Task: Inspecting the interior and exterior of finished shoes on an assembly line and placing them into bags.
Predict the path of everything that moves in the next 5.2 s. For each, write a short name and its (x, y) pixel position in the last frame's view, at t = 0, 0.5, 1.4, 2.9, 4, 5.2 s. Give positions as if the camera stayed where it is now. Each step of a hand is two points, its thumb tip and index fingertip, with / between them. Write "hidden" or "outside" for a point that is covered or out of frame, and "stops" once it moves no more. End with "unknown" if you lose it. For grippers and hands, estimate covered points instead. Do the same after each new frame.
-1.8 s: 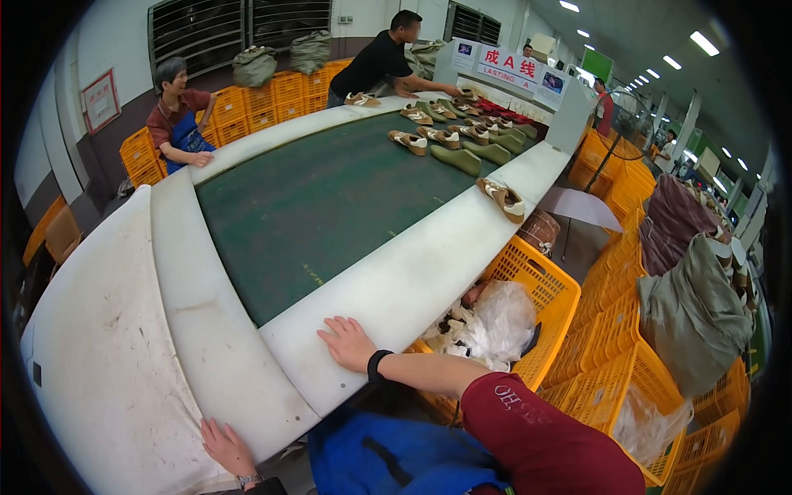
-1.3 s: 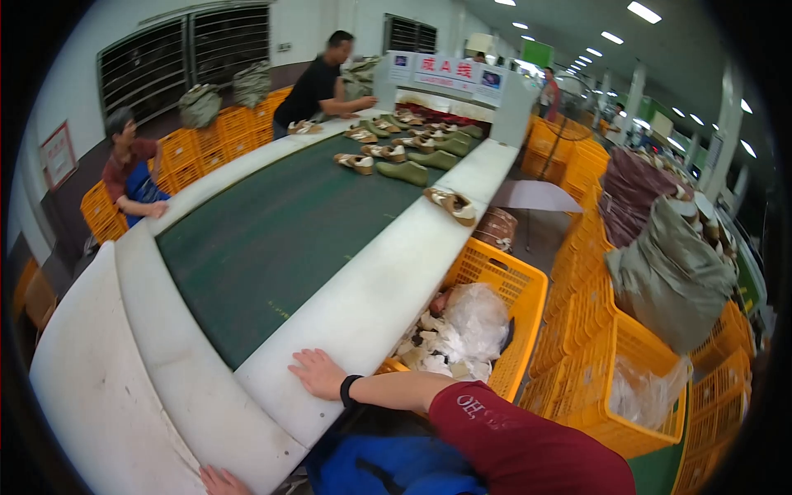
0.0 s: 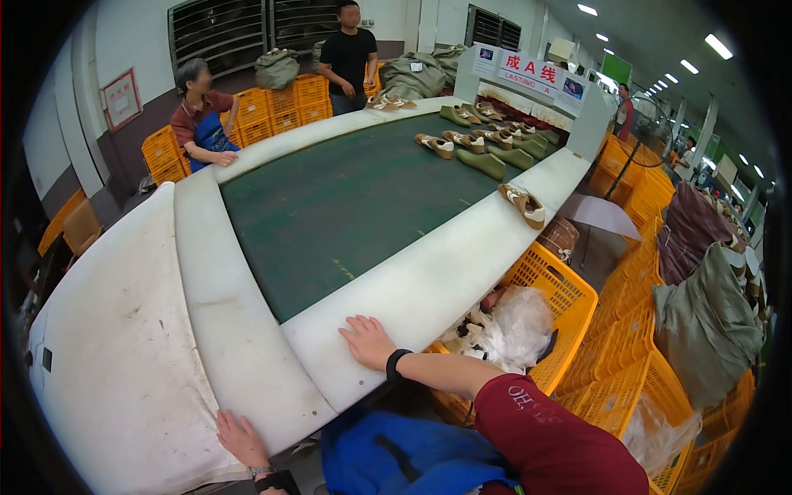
right hand: (352, 344)/(344, 329) (351, 343)/(344, 330) (525, 245)/(524, 233) (470, 297)/(466, 282) (421, 313)/(427, 295) (414, 315)/(412, 302)

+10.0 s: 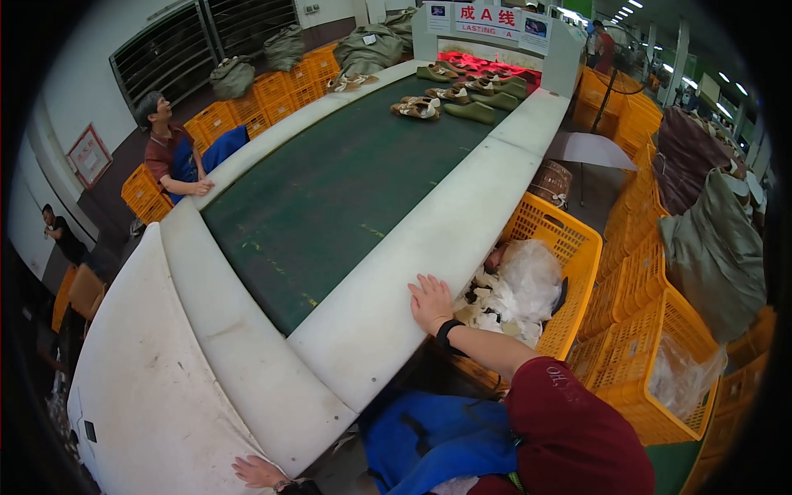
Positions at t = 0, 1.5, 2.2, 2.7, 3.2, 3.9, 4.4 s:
right hand: (417, 298)/(414, 286) (418, 297)/(416, 283) (427, 292)/(423, 280) (428, 291)/(424, 279) (429, 293)/(425, 281) (427, 296)/(423, 285) (500, 372)/(502, 352)

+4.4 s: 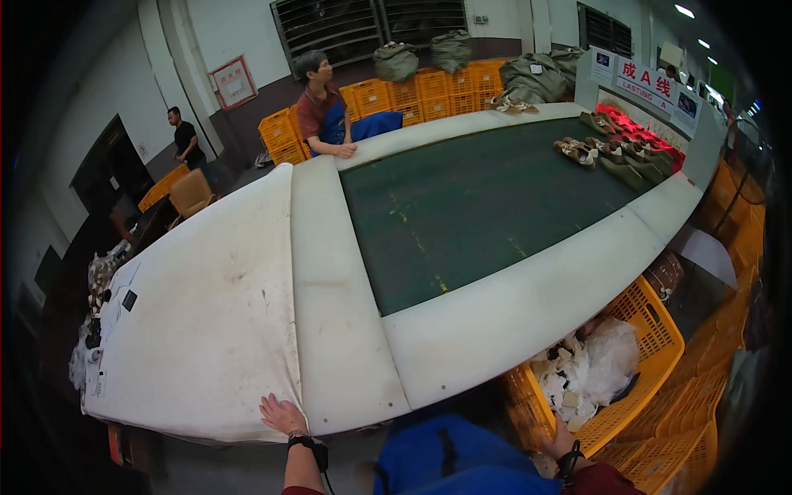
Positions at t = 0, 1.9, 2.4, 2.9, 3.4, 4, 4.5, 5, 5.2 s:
left hand: (283, 405)/(271, 397) (302, 394)/(268, 402) unknown
right hand: (542, 432)/(553, 414) (538, 437)/(545, 427) (542, 444)/(549, 437) (542, 428)/(548, 421) stops

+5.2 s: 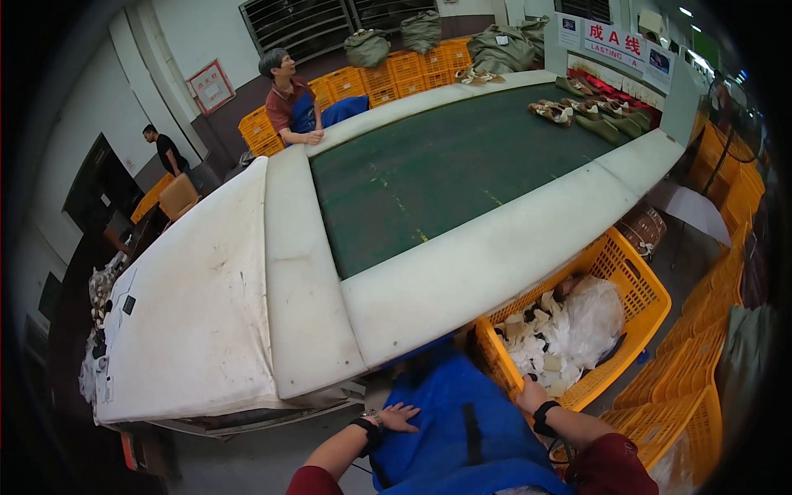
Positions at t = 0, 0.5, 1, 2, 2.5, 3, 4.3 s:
left hand: (417, 432)/(418, 409) (392, 462)/(396, 429) (375, 444)/(371, 442) (376, 456)/(375, 458) (304, 445)/(316, 435) (343, 419)/(345, 405) (378, 462)/(374, 441)
right hand: (518, 392)/(525, 382) (496, 384)/(501, 374) (483, 412)/(482, 391) (512, 422)/(516, 421) (478, 390)/(478, 395) (521, 446)/(524, 436) (513, 417)/(498, 401)

